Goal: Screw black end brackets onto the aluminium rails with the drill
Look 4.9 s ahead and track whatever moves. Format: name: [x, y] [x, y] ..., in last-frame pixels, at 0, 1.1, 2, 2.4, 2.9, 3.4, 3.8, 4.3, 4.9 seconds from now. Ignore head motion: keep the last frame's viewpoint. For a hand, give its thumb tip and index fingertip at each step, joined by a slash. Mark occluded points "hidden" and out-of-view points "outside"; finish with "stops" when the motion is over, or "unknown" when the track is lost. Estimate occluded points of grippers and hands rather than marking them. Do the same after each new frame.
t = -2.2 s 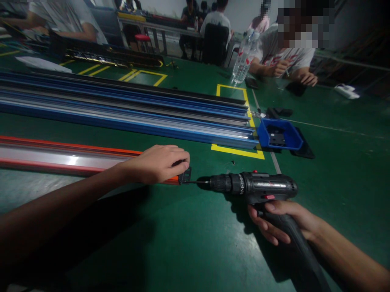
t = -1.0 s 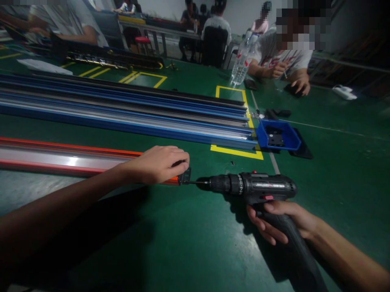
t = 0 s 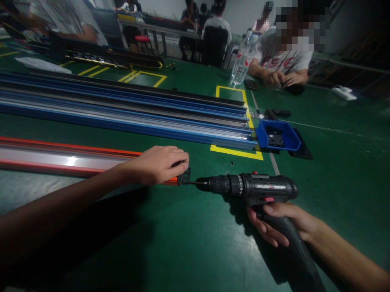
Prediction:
black cordless drill: [261, 191] [262, 191] [261, 191] [261, 191] [261, 191] [263, 194] [313, 182] [306, 185] [290, 194]
left hand: [188, 166]/[184, 169] [188, 166]/[184, 169] [188, 166]/[184, 170] [188, 166]/[184, 170] [188, 166]/[183, 170] [189, 165]/[191, 166] [212, 155]/[211, 157] [233, 164]/[233, 165] [208, 138]/[210, 138]
right hand: [265, 209]/[254, 218] [265, 209]/[256, 219] [265, 208]/[255, 218] [265, 208]/[253, 217] [265, 209]/[255, 219] [269, 214]/[252, 220] [318, 205]/[294, 201] [306, 208]/[289, 204] [292, 219]/[272, 215]

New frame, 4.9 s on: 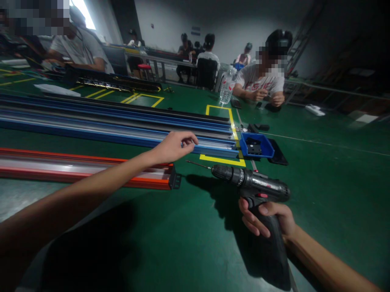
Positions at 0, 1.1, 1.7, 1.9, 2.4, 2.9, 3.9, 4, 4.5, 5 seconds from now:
black cordless drill: [258, 188] [252, 188] [252, 188] [252, 188] [252, 188] [250, 187] [250, 170] [245, 167] [242, 172] [240, 175]
left hand: [195, 147]/[197, 147] [181, 165]/[182, 166] [181, 166]/[180, 166] [182, 168]/[181, 167] [184, 170]/[180, 166] [184, 170]/[180, 166] [180, 152]/[180, 158] [179, 153]/[179, 158] [179, 157]/[174, 165] [178, 159]/[172, 167]
right hand: [259, 209]/[246, 207] [259, 208]/[242, 209] [259, 208]/[243, 210] [259, 208]/[242, 208] [258, 208]/[239, 207] [257, 207]/[240, 208] [254, 189]/[238, 189] [251, 186]/[235, 186] [247, 189]/[232, 189] [246, 192]/[232, 192]

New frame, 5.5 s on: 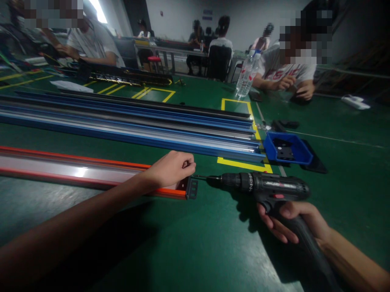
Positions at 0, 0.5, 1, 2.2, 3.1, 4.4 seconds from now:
right hand: [283, 213]/[263, 211] [283, 213]/[264, 211] [281, 212]/[262, 210] [275, 207]/[263, 212] stops

